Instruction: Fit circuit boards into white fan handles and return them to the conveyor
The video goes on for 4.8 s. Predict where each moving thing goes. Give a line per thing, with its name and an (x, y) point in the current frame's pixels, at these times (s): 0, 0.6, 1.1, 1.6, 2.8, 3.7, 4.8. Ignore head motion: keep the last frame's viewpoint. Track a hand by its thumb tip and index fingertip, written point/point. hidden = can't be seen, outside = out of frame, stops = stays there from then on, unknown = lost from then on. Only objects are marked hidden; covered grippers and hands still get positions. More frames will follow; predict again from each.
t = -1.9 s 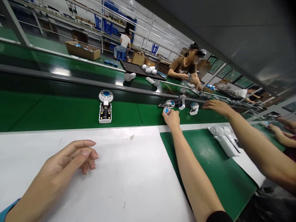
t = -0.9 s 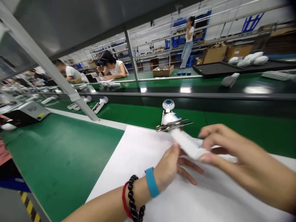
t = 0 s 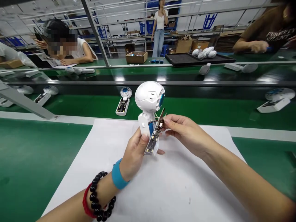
white handheld fan with circuit board: (150, 117) (150, 125) (148, 129) (151, 134) (162, 123) (165, 129) (144, 140)
left hand: (148, 130)/(157, 125) (139, 123)/(159, 133) (142, 144)/(152, 134) (145, 154)/(156, 134) (161, 139)/(160, 134) (171, 152)/(163, 142) (151, 129)/(150, 129)
right hand: (161, 117)/(162, 127) (158, 125)/(163, 136) (154, 144)/(156, 145) (153, 156)/(142, 147) (156, 124)/(156, 119) (155, 126)/(158, 127) (144, 142)/(140, 128)

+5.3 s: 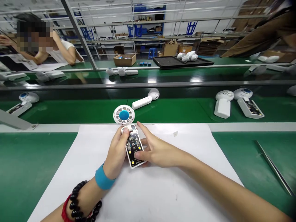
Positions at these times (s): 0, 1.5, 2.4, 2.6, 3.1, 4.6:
white handheld fan with circuit board: (130, 136) (118, 99) stops
white handheld fan with circuit board: (224, 104) (202, 99) (176, 104) (172, 103) (163, 102) (133, 103)
left hand: (130, 126)/(133, 126) (132, 115)/(134, 111) (149, 126)/(147, 126) (147, 125)/(145, 126) (148, 126)/(146, 127) (145, 130)/(143, 128)
right hand: (131, 155)/(138, 122) (187, 109)/(190, 98) (169, 104)/(173, 98) (168, 102)/(169, 99) (159, 114)/(161, 102) (208, 103)/(216, 100)

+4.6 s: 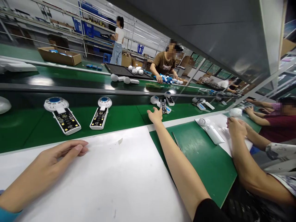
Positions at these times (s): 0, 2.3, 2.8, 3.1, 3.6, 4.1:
white handheld fan with circuit board: (161, 105) hidden (77, 136) (74, 138) (68, 139) (46, 141)

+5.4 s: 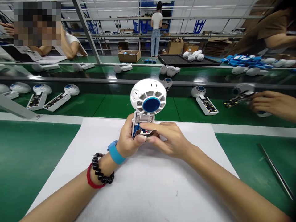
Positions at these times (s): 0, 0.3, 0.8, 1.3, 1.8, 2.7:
white handheld fan with circuit board: (146, 113) (148, 114) (144, 111) (152, 112) (161, 116) (147, 110)
left hand: (143, 134)/(144, 116) (146, 134)/(145, 116) (143, 130)/(144, 113) (149, 123)/(149, 112) (166, 137)/(158, 130) (145, 114)/(146, 111)
right hand: (146, 138)/(138, 129) (148, 136)/(139, 131) (145, 129)/(151, 112) (150, 118)/(151, 112) (154, 113)/(156, 115) (151, 119)/(148, 112)

